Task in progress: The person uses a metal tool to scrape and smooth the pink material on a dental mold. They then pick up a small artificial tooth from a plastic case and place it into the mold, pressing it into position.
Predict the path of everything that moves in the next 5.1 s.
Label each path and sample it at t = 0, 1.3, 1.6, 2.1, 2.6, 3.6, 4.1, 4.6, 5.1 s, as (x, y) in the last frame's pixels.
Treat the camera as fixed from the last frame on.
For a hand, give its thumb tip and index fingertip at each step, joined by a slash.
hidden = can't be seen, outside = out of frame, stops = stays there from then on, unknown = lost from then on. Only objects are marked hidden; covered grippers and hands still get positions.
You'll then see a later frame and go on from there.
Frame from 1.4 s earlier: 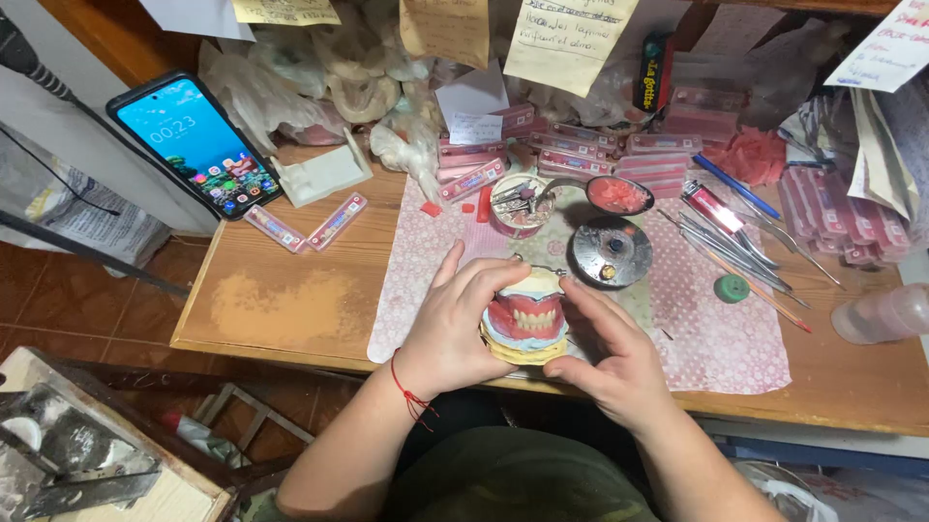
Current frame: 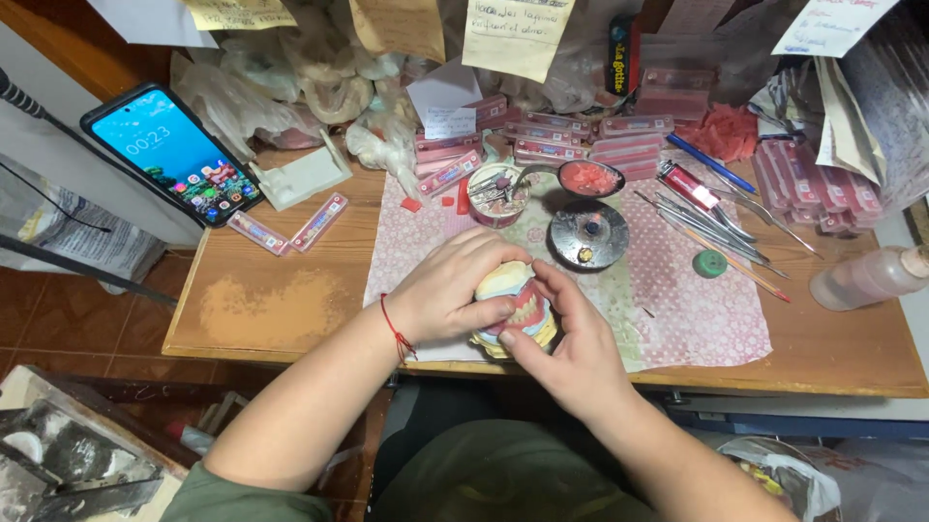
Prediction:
dental molds with pink wax on a hinged metal articulator: (514, 309) (480, 268) (482, 271) (487, 273) (488, 273) (478, 270) (483, 268) (490, 272) (490, 278)
left hand: (517, 309)/(529, 260) (436, 227)/(460, 207) (466, 246)/(471, 201) (498, 266)/(490, 209) (487, 253)/(487, 206) (481, 221)/(472, 197) (504, 260)/(476, 195) (510, 278)/(491, 211) (498, 298)/(479, 230)
right hand: (501, 339)/(533, 262) (505, 322)/(519, 243) (508, 321)/(523, 242) (503, 333)/(527, 247) (505, 332)/(524, 251) (502, 332)/(519, 246) (503, 333)/(524, 246) (500, 338)/(530, 250) (735, 252)/(735, 246)

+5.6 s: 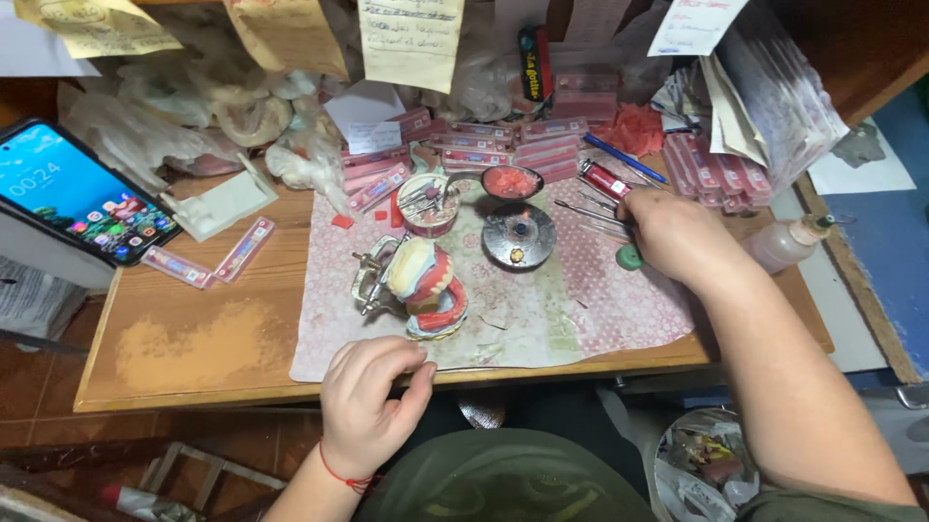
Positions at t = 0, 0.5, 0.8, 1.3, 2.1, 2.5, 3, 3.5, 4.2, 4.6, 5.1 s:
slim metal wax carving tool: (607, 218) (621, 212) (599, 260) (587, 256) (564, 255) (553, 312) (472, 386) (468, 386) (475, 386) (565, 279) (561, 257)
left hand: (430, 363)/(421, 359) (426, 364)/(420, 359) (430, 367)/(423, 362) (412, 375)/(409, 371) (442, 331)/(441, 311) (439, 332)/(443, 311) (439, 330)/(443, 304) (439, 330)/(444, 302) (441, 330)/(446, 307) (442, 334)/(446, 305) (441, 332)/(442, 293)
right hand: (647, 232)/(629, 221) (655, 233)/(635, 225) (586, 276)/(590, 251) (580, 249)/(572, 227) (570, 245)/(554, 226) (536, 301)/(555, 299) (467, 370)/(486, 384) (464, 373)/(480, 383) (461, 366)/(463, 371) (552, 266)/(567, 257) (562, 247)/(556, 234)

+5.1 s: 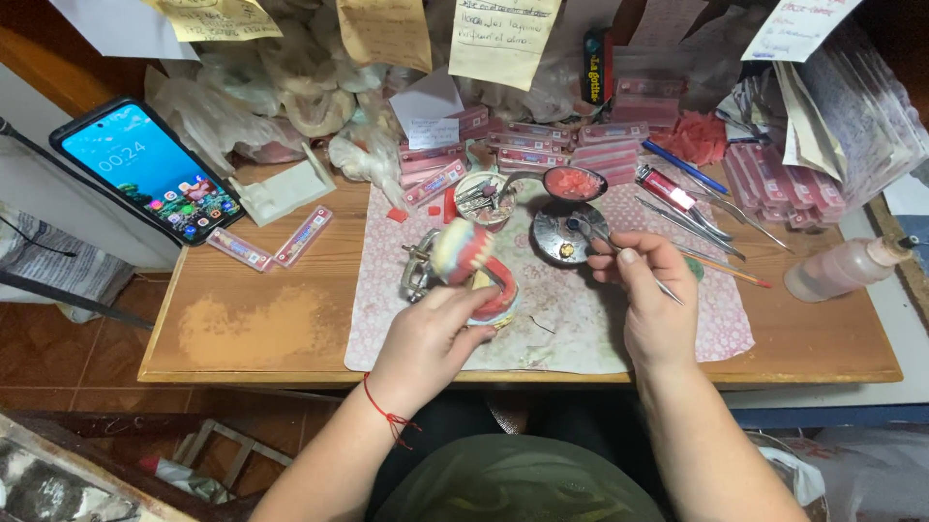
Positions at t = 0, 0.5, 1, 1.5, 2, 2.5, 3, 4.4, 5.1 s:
dental molds with pink wax on a hinged metal articulator: (464, 271) (432, 267) (416, 272) (418, 266) (419, 263) (416, 264) (412, 266) (401, 265) (398, 271)
slim metal wax carving tool: (631, 261) (627, 259) (611, 309) (506, 354) (502, 352) (491, 354) (480, 360) hidden (442, 204)
left hand: (496, 329)/(499, 290) (460, 318)/(449, 277) (469, 333)/(431, 271) (470, 325)/(450, 271) (469, 327)/(450, 273) (468, 325)/(447, 273) (466, 321)/(448, 274) (467, 326)/(442, 282) (461, 330)/(425, 298)
right hand: (623, 252)/(617, 239) (625, 255)/(614, 236) (583, 290)/(579, 280) (473, 333)/(499, 348) (468, 329)/(487, 342) (456, 325)/(480, 337) (445, 322)/(470, 336) (430, 278)/(448, 265) (452, 291)/(437, 264)

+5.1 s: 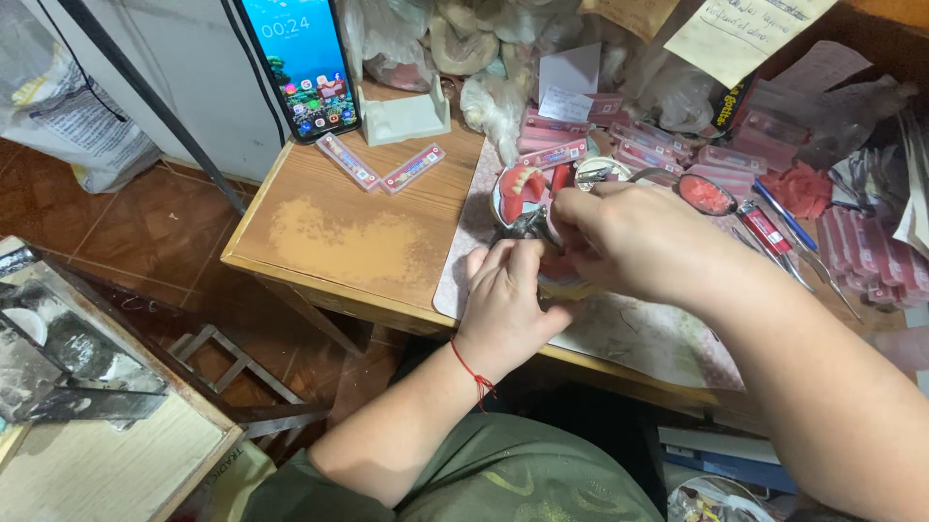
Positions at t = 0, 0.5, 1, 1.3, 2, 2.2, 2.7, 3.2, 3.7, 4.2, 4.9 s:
dental molds with pink wax on a hinged metal articulator: (534, 229) (530, 228) (527, 228) (541, 236) (542, 237) (552, 251) stops
slim metal wax carving tool: (598, 177) (597, 179) (597, 178) (609, 200) (639, 253) (628, 240) (629, 237) (633, 239) (634, 238) (633, 239) (641, 244)
left hand: (565, 305)/(546, 263) (567, 307)/(547, 268) (574, 305)/(550, 267) (564, 307)/(549, 264) (555, 261)/(556, 235) (563, 249)/(572, 246) (567, 247)/(557, 256) (569, 251)/(561, 257) (563, 238)/(560, 247) (560, 242)/(551, 248) (577, 212)/(569, 215)
right hand: (577, 265)/(569, 234) (562, 279)/(568, 241) (577, 246)/(569, 221) (568, 250)/(565, 219) (584, 293)/(626, 271) (573, 298)/(620, 266) (573, 296)/(621, 265) (572, 297)/(623, 263) (571, 293)/(622, 260) (572, 295)/(622, 261) (573, 299)/(628, 271)

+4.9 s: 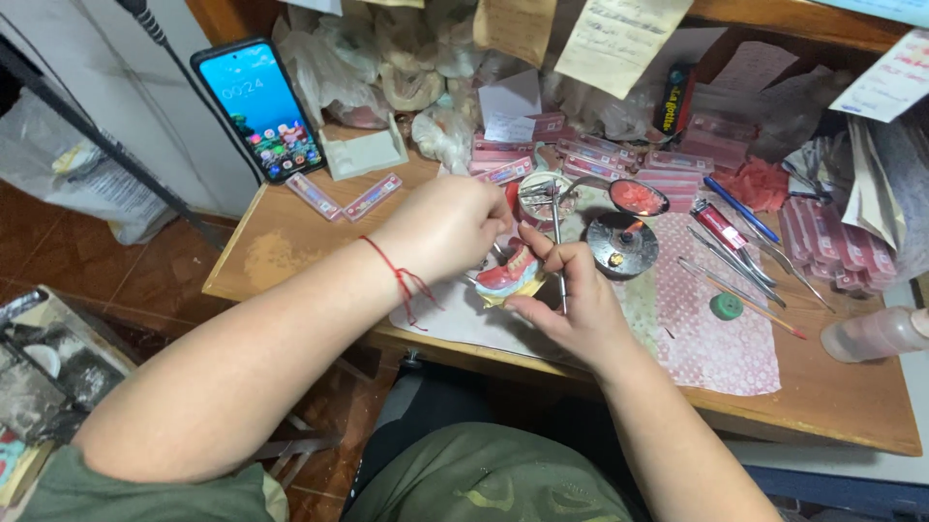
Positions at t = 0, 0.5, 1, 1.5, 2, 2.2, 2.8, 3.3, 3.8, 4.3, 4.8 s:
dental molds with pink wax on a hinged metal articulator: (504, 267) (489, 267) (489, 267) (489, 267) (489, 267) (485, 254) (516, 267) (522, 276) stops
slim metal wax carving tool: (559, 246) (712, 297) (721, 287) (693, 289) (680, 270) stops
left hand: (499, 223)/(497, 226) (615, 168)/(616, 173) (639, 182)/(651, 195) (530, 182)/(535, 186) (445, 230)/(421, 179) (458, 225)/(455, 192) (525, 251)/(508, 192) (531, 237)/(518, 201) (518, 220)/(507, 191) (519, 224)/(504, 193) (520, 230)/(508, 194)
right hand: (503, 303)/(550, 273) (663, 304)/(688, 324) (683, 294)/(702, 314) (677, 277)/(670, 258) (690, 263)/(679, 253) (690, 269)/(678, 258) stops

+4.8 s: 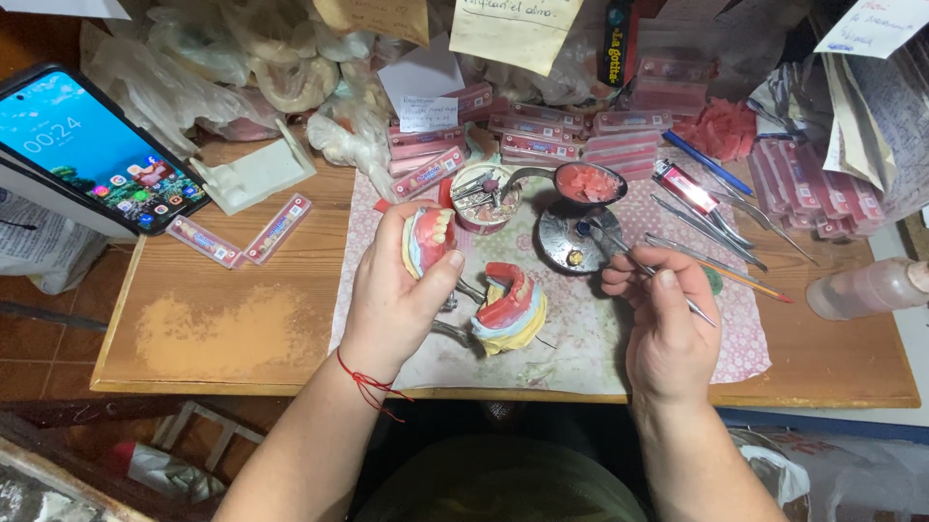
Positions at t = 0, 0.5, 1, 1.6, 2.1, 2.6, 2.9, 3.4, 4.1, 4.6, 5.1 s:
slim metal wax carving tool: (653, 274) (653, 274) (654, 274) (642, 276) (576, 369) (576, 368) (580, 371) (599, 368) (578, 369) (569, 388) (580, 383)
right hand: (663, 274)/(640, 253) (665, 273)/(642, 252) (665, 274)/(642, 253) (650, 279)/(623, 250) (575, 370)/(556, 351) (575, 367)/(557, 351) (579, 363)/(560, 352) (586, 347)/(569, 350) (558, 348)/(549, 343) (547, 367)/(544, 357) (551, 372)/(547, 359)

